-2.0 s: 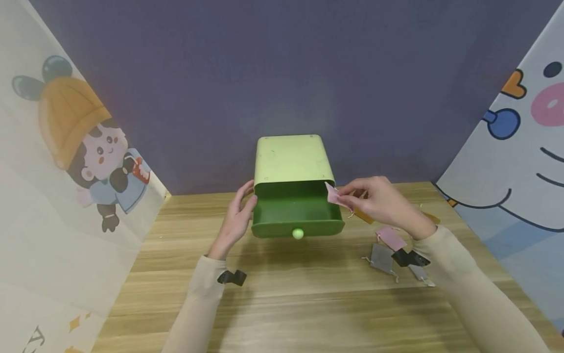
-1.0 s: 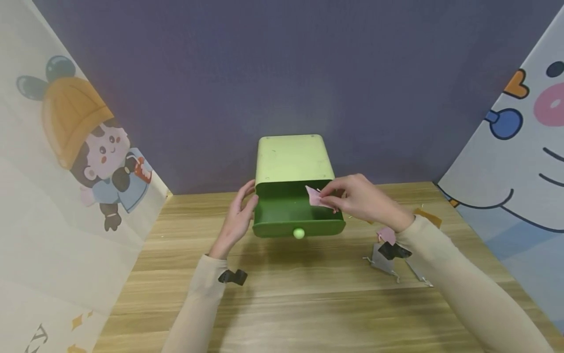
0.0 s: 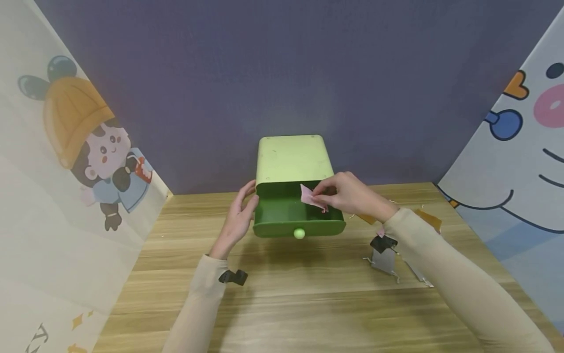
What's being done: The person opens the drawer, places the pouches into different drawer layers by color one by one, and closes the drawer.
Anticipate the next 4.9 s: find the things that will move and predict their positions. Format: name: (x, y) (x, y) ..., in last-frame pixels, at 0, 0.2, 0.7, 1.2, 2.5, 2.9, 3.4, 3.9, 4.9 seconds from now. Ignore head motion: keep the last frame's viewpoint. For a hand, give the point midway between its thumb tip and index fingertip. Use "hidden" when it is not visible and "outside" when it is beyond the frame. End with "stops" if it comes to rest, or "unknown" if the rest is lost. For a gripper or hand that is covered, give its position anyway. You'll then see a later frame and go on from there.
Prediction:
pink drawstring pouch: (309, 197) (308, 196) (307, 194) (299, 213) stops
right hand: (316, 201) (314, 201) (313, 198) (314, 196) (330, 193) (334, 193) (339, 195) (346, 197) (361, 207)

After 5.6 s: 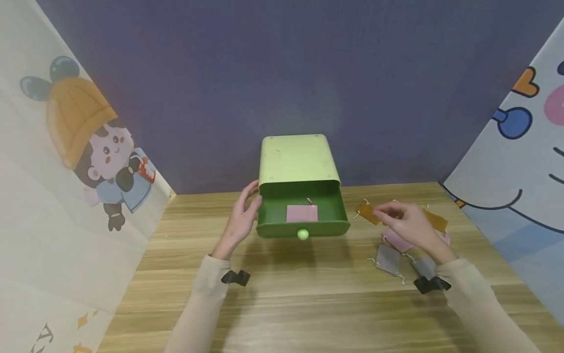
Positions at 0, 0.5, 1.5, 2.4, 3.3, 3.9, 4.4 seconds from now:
right hand: (379, 214) (385, 221) (401, 234) (405, 244) stops

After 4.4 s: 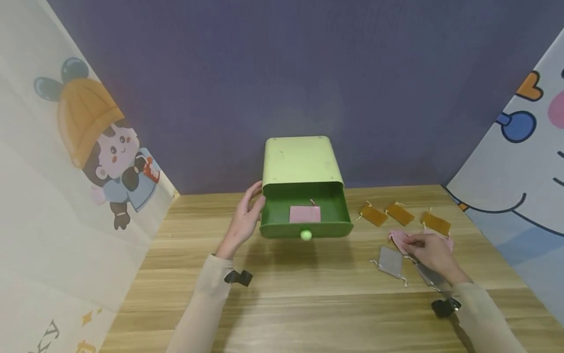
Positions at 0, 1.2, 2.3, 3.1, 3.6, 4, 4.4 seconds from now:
pink drawstring pouch: (401, 241) (403, 236) (402, 233) (398, 232) (396, 229) stops
right hand: (409, 247) (412, 241) (408, 238) (405, 237) (404, 235) (402, 233) (400, 232)

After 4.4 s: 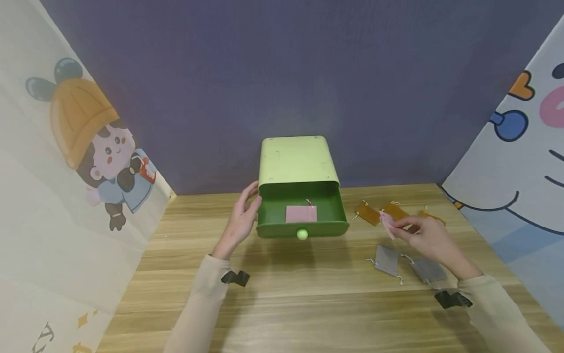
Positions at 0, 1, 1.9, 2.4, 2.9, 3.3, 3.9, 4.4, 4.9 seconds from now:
pink drawstring pouch: (389, 225) (383, 221) (378, 218) (374, 216) (369, 214) (367, 214) (361, 214) (355, 212) (349, 208)
right hand: (396, 230) (390, 227) (386, 225) (382, 222) (379, 220) (375, 219) (370, 220) (364, 218) (358, 214)

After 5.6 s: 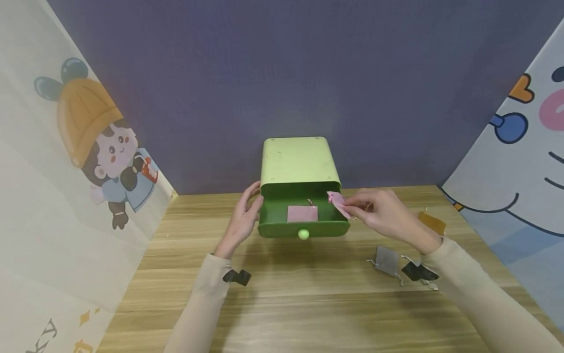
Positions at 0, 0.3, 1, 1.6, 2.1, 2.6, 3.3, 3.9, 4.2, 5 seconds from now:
pink drawstring pouch: (339, 204) (334, 203) (321, 200) (316, 198) (313, 197) (313, 208) stops
right hand: (350, 209) (344, 208) (331, 206) (323, 204) (321, 203) (321, 201) (334, 199) (343, 200) (347, 199) (356, 206)

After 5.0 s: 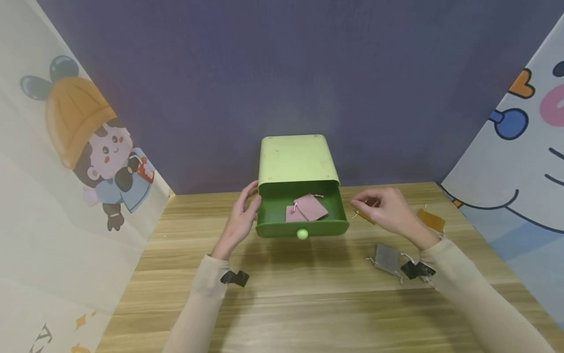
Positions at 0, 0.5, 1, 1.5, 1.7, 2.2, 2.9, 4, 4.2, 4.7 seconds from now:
right hand: (355, 205) (361, 210) (368, 213) (375, 215) (379, 218) (386, 223) (398, 228) (415, 232) (418, 232) (426, 235)

